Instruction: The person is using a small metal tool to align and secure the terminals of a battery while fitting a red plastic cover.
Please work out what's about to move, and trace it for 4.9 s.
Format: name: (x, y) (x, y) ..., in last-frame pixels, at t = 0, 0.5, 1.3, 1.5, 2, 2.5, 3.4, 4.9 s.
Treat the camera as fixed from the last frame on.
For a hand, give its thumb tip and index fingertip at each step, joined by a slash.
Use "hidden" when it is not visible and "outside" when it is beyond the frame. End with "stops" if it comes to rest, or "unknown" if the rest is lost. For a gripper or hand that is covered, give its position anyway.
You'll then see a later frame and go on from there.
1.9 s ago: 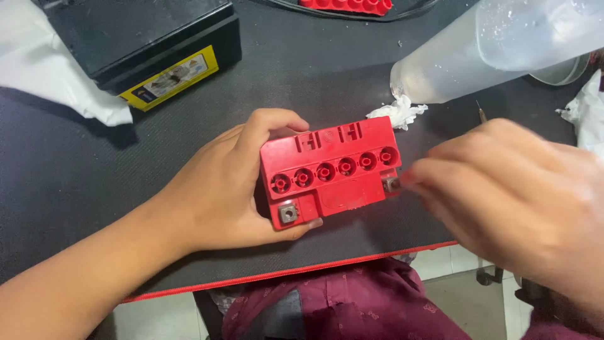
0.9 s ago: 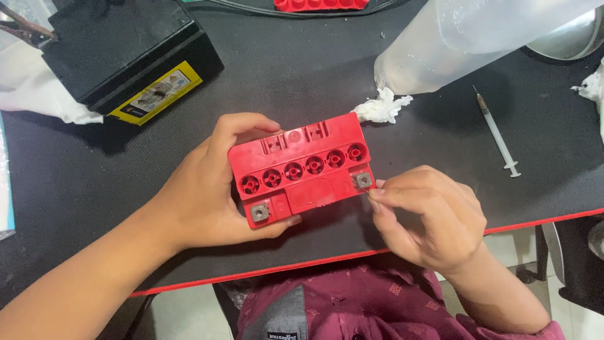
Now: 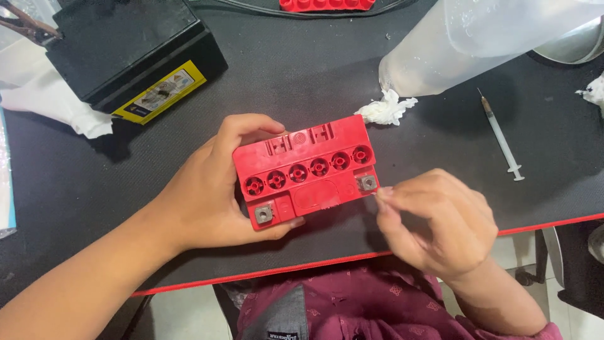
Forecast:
red-topped battery: (306, 172) (306, 172) (309, 173) (314, 181) (317, 193) stops
small metal pin tool: (375, 193) (380, 197) (386, 185) (377, 197) (385, 199) (384, 191) (387, 184) (377, 192)
left hand: (294, 227)/(273, 130) (296, 226)/(273, 130) (302, 224)/(270, 136) (320, 250)/(266, 148) (312, 280)/(284, 151) (314, 278)/(291, 159) stops
right hand: (380, 196)/(390, 198) (390, 199)/(400, 204) (394, 190)/(406, 200) (381, 201)/(394, 207) (392, 204)/(403, 209) (389, 198)/(401, 199) (394, 184)/(405, 192) (382, 199)/(395, 205)

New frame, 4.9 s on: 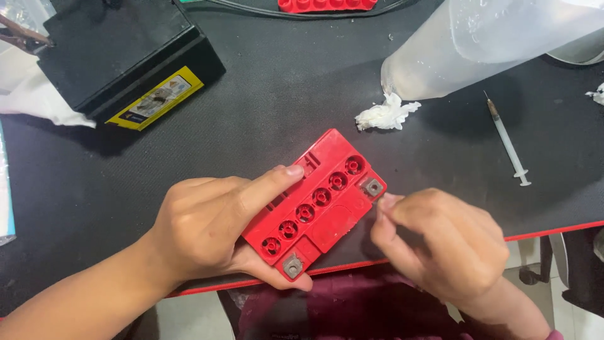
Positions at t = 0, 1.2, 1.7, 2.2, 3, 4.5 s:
red-topped battery: (313, 205) (314, 205) (312, 206) (313, 205) (315, 204) (283, 187)
small metal pin tool: (377, 201) (377, 200) (377, 201) (382, 194) (388, 186) (355, 182)
left hand: (311, 292)/(287, 171) (311, 288)/(289, 171) (311, 290)/(287, 172) (312, 290)/(288, 170) (313, 290)/(289, 170) (237, 232)/(279, 138)
right hand: (381, 208)/(395, 215) (381, 209)/(396, 218) (382, 207)/(395, 213) (391, 194)/(405, 208) (397, 183)/(410, 197) (366, 182)/(378, 176)

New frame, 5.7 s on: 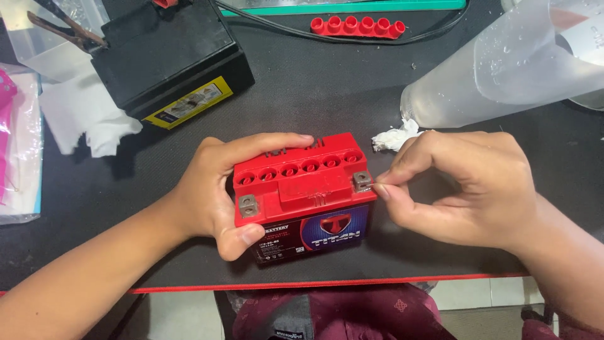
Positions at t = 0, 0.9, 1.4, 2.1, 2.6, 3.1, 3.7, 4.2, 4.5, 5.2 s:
small metal pin tool: (370, 183) (373, 183) (373, 173) (371, 181) (380, 158) (384, 162) (373, 178) (375, 179) (375, 180) (378, 189)
right hand: (380, 180)/(399, 185) (387, 176)/(405, 187) (388, 171)/(402, 178) (380, 181)/(397, 181) (394, 159)/(408, 162) (398, 163)/(412, 171) (382, 178)/(399, 182) (387, 168)/(413, 188) (380, 182)/(410, 198) (392, 176)/(409, 196)

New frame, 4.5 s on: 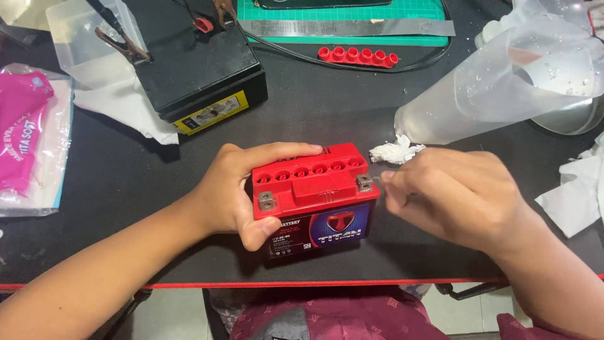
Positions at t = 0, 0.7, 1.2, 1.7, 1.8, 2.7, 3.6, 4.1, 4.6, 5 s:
red-topped battery: (315, 195) (314, 196) (315, 195) (316, 197) (315, 196) (315, 197) (294, 201) (283, 199) (290, 202) (282, 197)
small metal pin tool: (377, 178) (378, 187) (377, 183) (380, 187) (379, 190) hidden (263, 221) (253, 214) (269, 214) (252, 212)
right hand: (381, 180)/(406, 193) (390, 177)/(405, 193) (384, 179)/(401, 191) (389, 182)/(407, 192) (383, 192)/(401, 193) (396, 189)/(396, 189) (274, 218)/(294, 225) (263, 223)/(276, 218) (287, 202)/(290, 222) (272, 211)/(276, 222)

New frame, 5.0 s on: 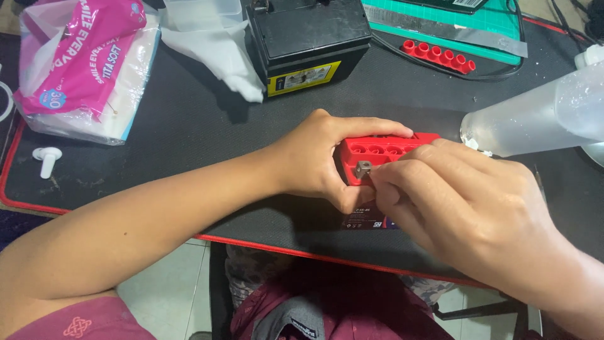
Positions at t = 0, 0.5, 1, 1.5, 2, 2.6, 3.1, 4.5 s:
right hand: (391, 173)/(392, 184) (404, 165)/(407, 193) (396, 167)/(394, 187) (394, 170)/(399, 187) (399, 177)/(395, 186) (391, 176)/(398, 185) (398, 171)/(400, 191) (391, 183)/(391, 192)

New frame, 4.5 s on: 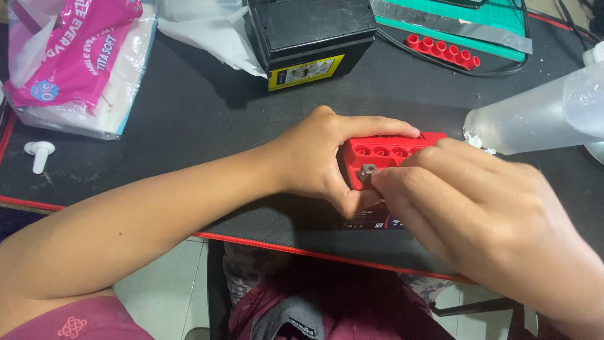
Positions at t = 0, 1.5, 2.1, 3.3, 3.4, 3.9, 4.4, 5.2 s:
red-topped battery: (379, 164) (401, 212) (400, 224) (408, 210) stops
left hand: (369, 205)/(417, 139) (355, 250)/(417, 156) (360, 252)/(372, 182) (373, 259)/(369, 169) (364, 254)/(369, 153) (383, 250)/(362, 159) stops
right hand: (394, 181)/(393, 190) (427, 191)/(419, 198) (386, 193)/(386, 192) (477, 176)/(476, 173) (474, 184)/(477, 181) (428, 174)/(429, 178) (411, 175)/(426, 173) (432, 181)/(416, 160)

